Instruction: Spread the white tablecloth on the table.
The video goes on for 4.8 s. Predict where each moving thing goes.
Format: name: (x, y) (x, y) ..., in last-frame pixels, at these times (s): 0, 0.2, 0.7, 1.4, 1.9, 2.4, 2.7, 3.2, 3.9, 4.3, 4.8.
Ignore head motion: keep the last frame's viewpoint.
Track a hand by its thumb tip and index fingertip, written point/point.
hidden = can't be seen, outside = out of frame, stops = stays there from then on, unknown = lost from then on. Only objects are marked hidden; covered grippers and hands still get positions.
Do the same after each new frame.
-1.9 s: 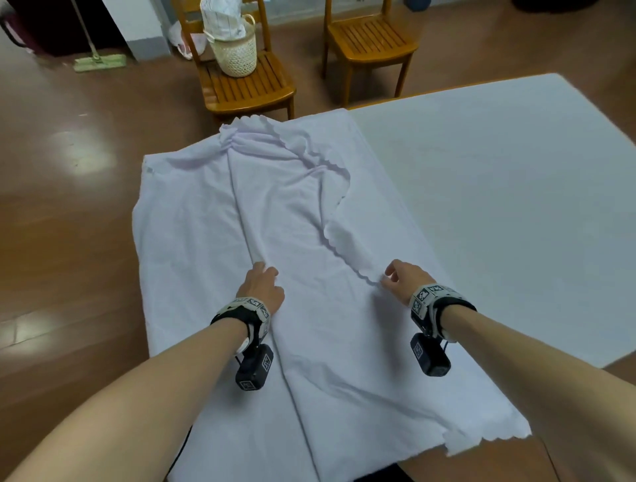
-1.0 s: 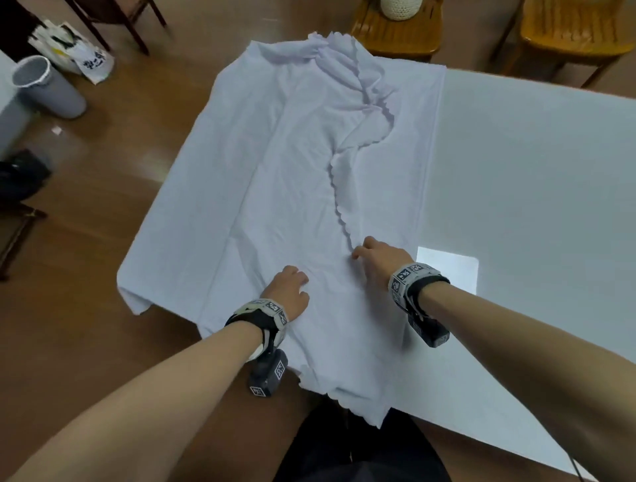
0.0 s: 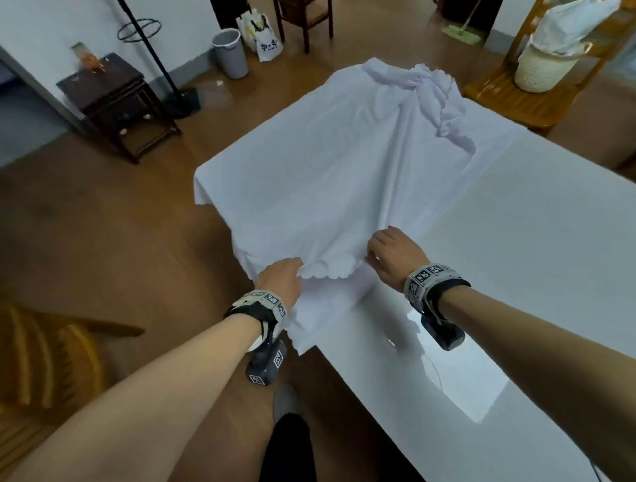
white tablecloth: (348, 179) (355, 178) (377, 224) (419, 291) (408, 240) stops
left hand: (290, 274)/(299, 276) (291, 288)/(302, 285) (422, 453)/(407, 466) outside outside outside outside outside outside outside outside
right hand: (370, 259)/(378, 259) (381, 255)/(393, 255) (535, 381)/(545, 378) outside outside outside outside outside outside outside outside

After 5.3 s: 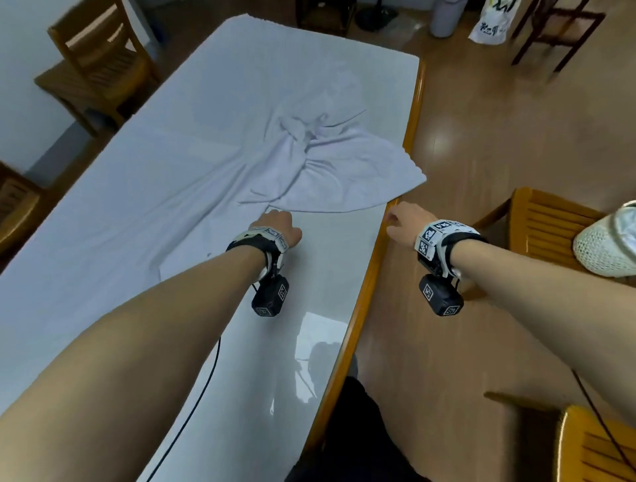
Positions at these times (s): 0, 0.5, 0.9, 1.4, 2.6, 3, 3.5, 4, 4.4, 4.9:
white tablecloth: (229, 159) (229, 159) (251, 160) (252, 164) (274, 171) (274, 167) (275, 162) (268, 173) (274, 155) (295, 129)
left hand: (292, 229)/(286, 226) (300, 169)/(290, 167) (305, 153)/(294, 155) (293, 189)/(293, 193) (368, 180)/(344, 183) (362, 221)/(356, 226) (334, 165)/(322, 171) (342, 102)/(336, 112) (374, 67)/(360, 88) (417, 71)/(416, 76)
right hand: (391, 225)/(386, 220) (359, 137)/(354, 135) (310, 124)/(300, 112) (316, 123)/(302, 118) (365, 145)/(346, 136) (374, 121)/(374, 120) (369, 94)/(360, 104) (356, 69)/(340, 67) (360, 65)/(359, 65) (391, 38)/(392, 40)

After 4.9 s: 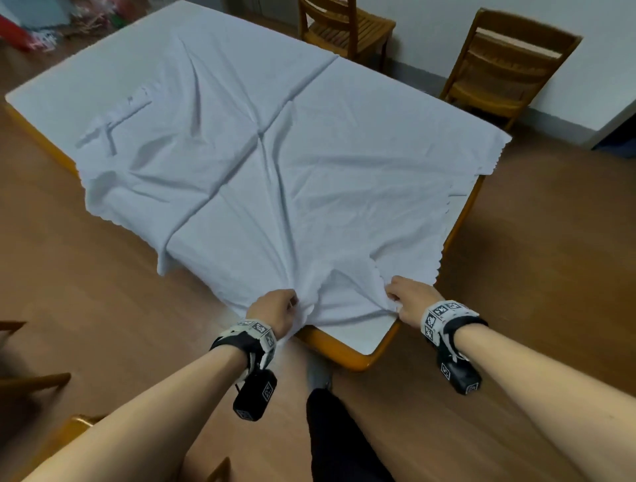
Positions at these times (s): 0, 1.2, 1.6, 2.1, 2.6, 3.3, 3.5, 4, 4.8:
white tablecloth: (268, 154) (288, 169) (291, 148) (291, 148) (283, 128) (289, 146) (282, 151) (245, 177) (245, 177)
left hand: (296, 306)/(294, 307) (345, 395)/(344, 393) (406, 290)/(402, 287) (446, 184)/(439, 189) (449, 152)/(443, 146) (495, 165)/(478, 158) (494, 163)/(478, 158) (478, 84)/(460, 83) (364, 22)/(350, 29)
right hand: (401, 304)/(394, 304) (453, 344)/(439, 348) (512, 266)/(497, 266) (535, 180)/(525, 180) (522, 128)/(513, 125) (514, 132)/(515, 133) (518, 132)/(506, 129) (508, 65)/(493, 62) outside/(376, 3)

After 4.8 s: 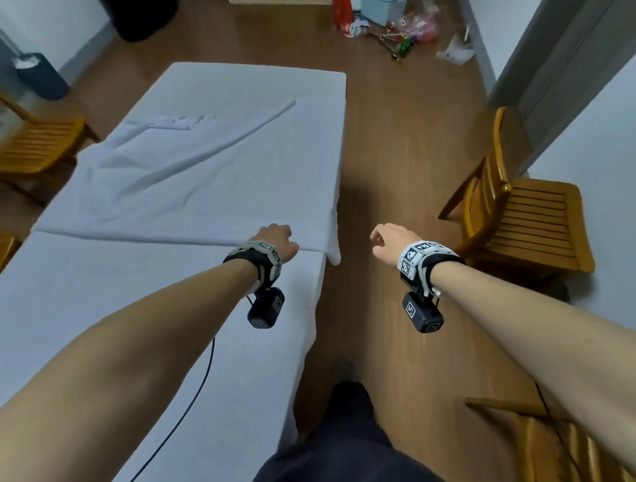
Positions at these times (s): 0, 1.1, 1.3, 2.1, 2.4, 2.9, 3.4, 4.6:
white tablecloth: (189, 244) (189, 244) (189, 244) (229, 168) (236, 146) (251, 119) (225, 131) (222, 94)
left hand: (290, 243)/(287, 232) (288, 120)/(279, 121) (287, 117)/(278, 120) (299, 114)/(288, 113) (308, 112)/(296, 112) (289, 102)/(276, 106) (246, 108)/(234, 112) (256, 78)/(252, 87)
right hand: (377, 246)/(371, 238) (342, 89)/(337, 90) (333, 90)/(328, 91) (318, 63)/(322, 59) (320, 65)/(313, 62) (291, 61)/(281, 61) (248, 72)/(241, 77) (208, 55)/(211, 57)

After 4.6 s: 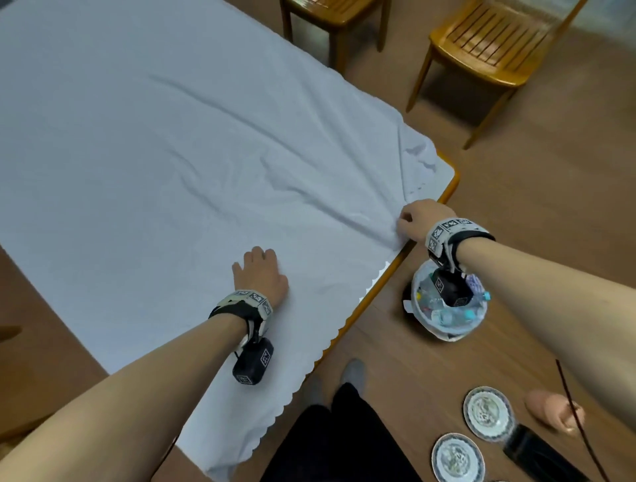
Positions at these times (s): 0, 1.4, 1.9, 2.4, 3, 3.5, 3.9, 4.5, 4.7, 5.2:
white tablecloth: (179, 169) (241, 187) (241, 194) (238, 182) (263, 174) (255, 170) (229, 188) (186, 264) (179, 269) (204, 140)
left hand: (276, 273)/(271, 258) (355, 326)/(335, 301) (343, 341)/(341, 342) (395, 257)/(387, 232) (410, 258)/(398, 232) (380, 289)/(367, 269) (252, 424)/(235, 399) outside outside (130, 468)/(107, 456)
right hand: (404, 220)/(409, 228) (402, 249)/(385, 241) (398, 270)/(396, 268) (464, 177)/(457, 166) (481, 174)/(483, 177) (455, 172)/(441, 149) (341, 274)/(317, 255) (277, 385)/(253, 364) (274, 393)/(251, 369) (202, 356)/(181, 329)

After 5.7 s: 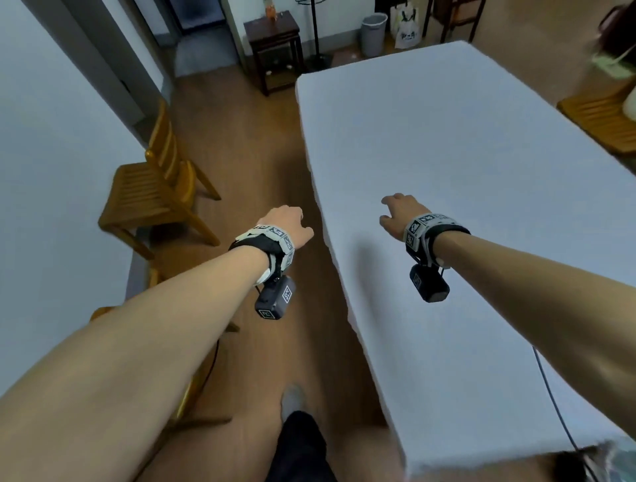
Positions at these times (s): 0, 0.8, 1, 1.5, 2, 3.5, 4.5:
white tablecloth: (457, 199) (457, 199) (457, 199) (457, 199) (457, 199) (402, 102) (369, 36)
left hand: (307, 226)/(299, 215) (290, 98)/(290, 99) (293, 66)/(293, 67) (328, 23)/(331, 26) (368, 8)/(371, 12) (330, 67)/(332, 75) (371, 34)/(378, 42)
right hand: (384, 215)/(385, 199) (346, 113)/(353, 109) (344, 87)/(351, 83) (355, 52)/(367, 52) (381, 46)/(393, 49) (294, 82)/(295, 84) (338, 54)/(344, 59)

